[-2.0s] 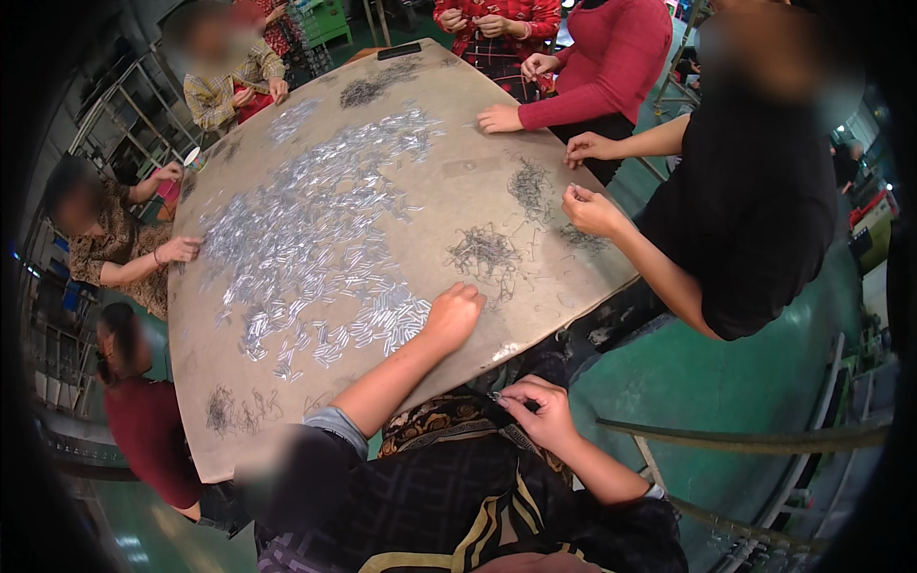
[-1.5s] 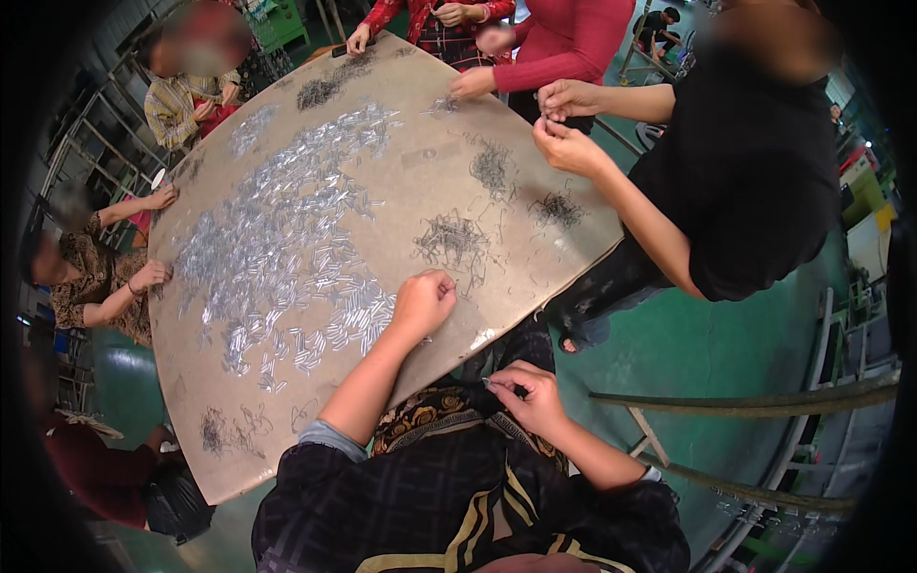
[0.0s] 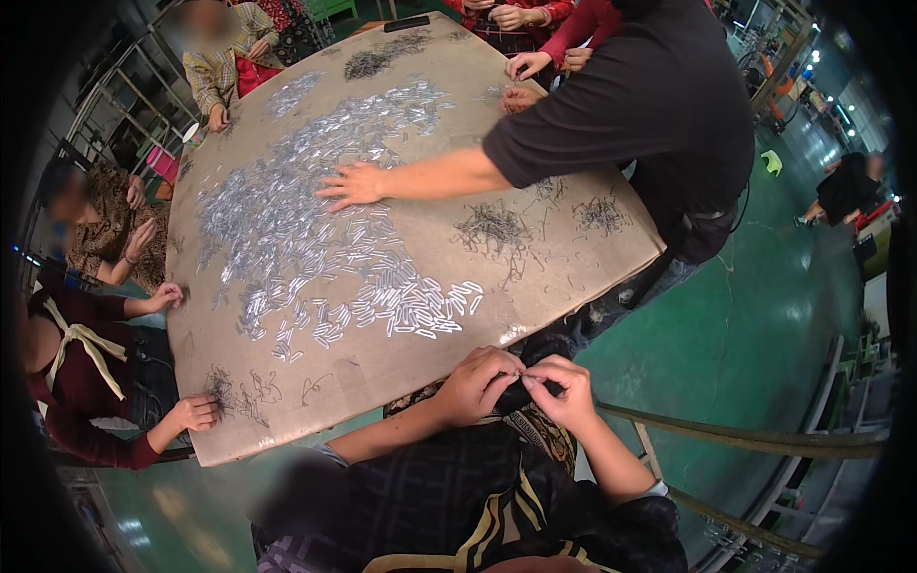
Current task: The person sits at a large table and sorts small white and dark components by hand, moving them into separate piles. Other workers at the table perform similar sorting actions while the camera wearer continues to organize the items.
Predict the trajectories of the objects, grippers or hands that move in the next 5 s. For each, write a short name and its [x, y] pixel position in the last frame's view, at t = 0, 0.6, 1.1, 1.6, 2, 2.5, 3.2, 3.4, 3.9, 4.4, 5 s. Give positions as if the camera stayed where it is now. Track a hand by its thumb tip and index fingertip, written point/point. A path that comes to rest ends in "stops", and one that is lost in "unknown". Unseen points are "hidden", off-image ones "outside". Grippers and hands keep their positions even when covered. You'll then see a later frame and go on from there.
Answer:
chain of silver links and dark loops: [521, 374] [505, 374] [509, 373] [509, 369] [508, 362] [511, 359] [513, 364] [510, 365] stops
silver oblong link: [474, 305] [479, 298] [477, 302] [476, 303] [504, 325] [513, 353] [515, 359] [512, 360] [512, 364] [506, 369] [506, 360]
left hand: [510, 377]/[512, 374] [497, 375]/[499, 372] [500, 377]/[502, 373] [499, 373]/[502, 370] [500, 368]/[503, 363] [504, 368]/[503, 360] [505, 372]/[503, 365] [502, 371]/[500, 365] [498, 305]/[498, 298] [497, 291]/[501, 285] [491, 350]/[490, 347]
right hand: [528, 378]/[528, 371] [483, 308]/[477, 296] [485, 307]/[481, 302] [484, 303]/[483, 302] [509, 332]/[504, 325] [520, 359]/[519, 350] [522, 362]/[521, 355] [519, 365]/[519, 357] [516, 370]/[517, 363] [509, 377]/[508, 369] [511, 369]/[512, 363]

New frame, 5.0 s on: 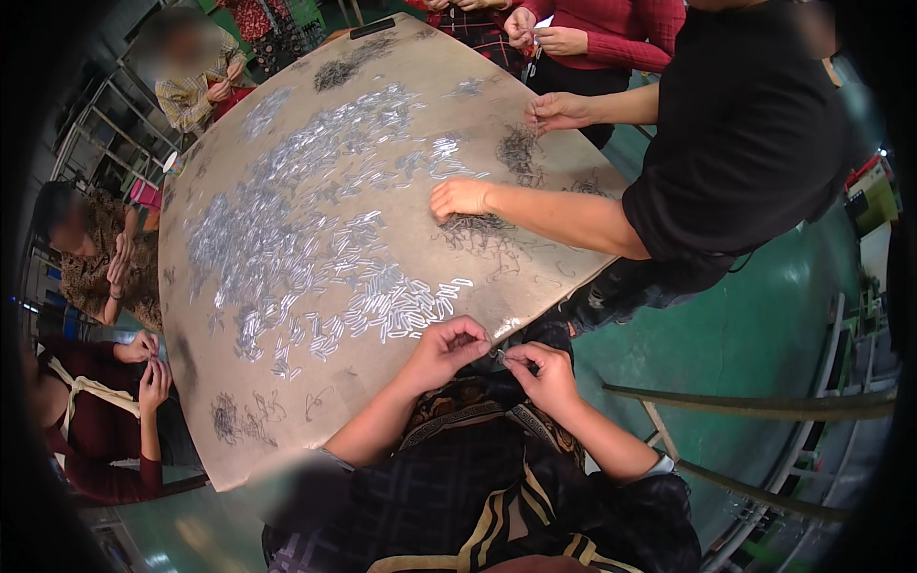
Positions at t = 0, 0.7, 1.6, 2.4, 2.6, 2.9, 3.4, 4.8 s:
silver oblong link: [461, 282] [461, 282] [470, 291] [504, 337] [506, 339] stops
thin dark loop: [484, 341] [499, 355] hidden hidden hidden hidden hidden hidden
left hand: [485, 347]/[484, 343] [490, 362]/[490, 357] [496, 371]/[497, 368] [500, 360]/[498, 355] [500, 359]/[497, 354] [503, 361]/[499, 354] [475, 272]/[474, 269] [502, 346]/[497, 342]
right hand: [508, 363]/[508, 356] [507, 346]/[508, 341] [477, 297]/[477, 290] [511, 345]/[512, 338] [512, 346]/[514, 339] [516, 349]/[517, 343] stops

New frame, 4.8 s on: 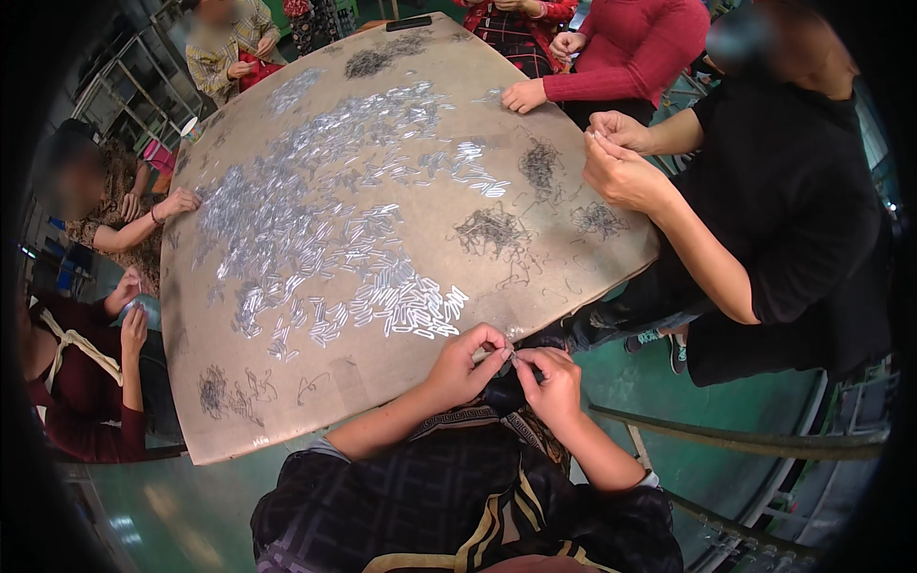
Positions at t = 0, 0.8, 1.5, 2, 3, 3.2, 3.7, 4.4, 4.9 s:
chain of silver links and dark loops: [512, 354] [517, 372] [511, 367] [512, 362] [512, 352] [524, 353] [520, 356] [504, 361] [507, 357]
silver oblong link: [458, 294] [458, 294] [471, 298] [511, 322] [511, 350] [519, 354] [515, 358] [503, 361] [506, 358]
left hand: [506, 353]/[501, 348] [511, 376]/[511, 370] [502, 372]/[502, 369] [504, 364]/[505, 360] [511, 370]/[508, 363] [508, 338]/[506, 332] [513, 294]/[513, 288] [473, 289]/[473, 286] [483, 282]/[483, 282]
right hand: [516, 362]/[519, 358] [476, 310]/[477, 296] [474, 303]/[477, 297] [511, 322]/[516, 313] [521, 355]/[523, 346] [528, 360]/[531, 352] [526, 360]/[527, 352] [511, 367]/[510, 359] [514, 367]/[514, 356]

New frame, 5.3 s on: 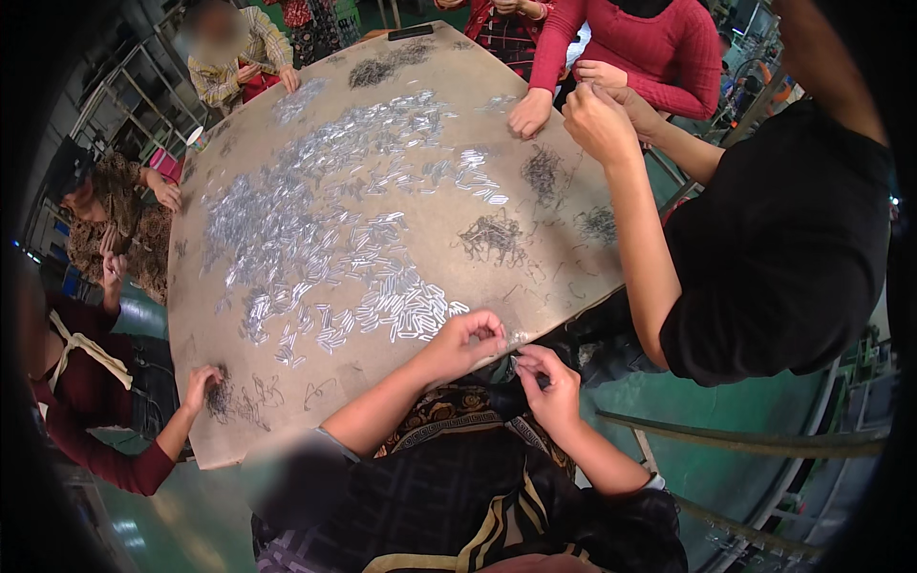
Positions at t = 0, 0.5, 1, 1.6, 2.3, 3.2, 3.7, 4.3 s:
silver oblong link: hidden hidden [460, 306] [466, 307] [486, 304] [514, 352] stops
thin dark loop: [504, 338] [504, 354] [507, 367] hidden hidden hidden hidden hidden
left hand: [504, 343]/[500, 340] [501, 360]/[500, 357] [501, 372]/[499, 366] [502, 388]/[505, 381] [504, 382]/[504, 376] [511, 372]/[510, 366] [513, 373]/[510, 366] [507, 300]/[505, 295]
right hand: [520, 368]/[522, 350] [515, 368]/[518, 348] [512, 373]/[514, 350] [471, 316]/[470, 301] [487, 309]/[490, 303] [522, 353]/[525, 343] [524, 354]/[526, 347] [531, 358]/[533, 353]

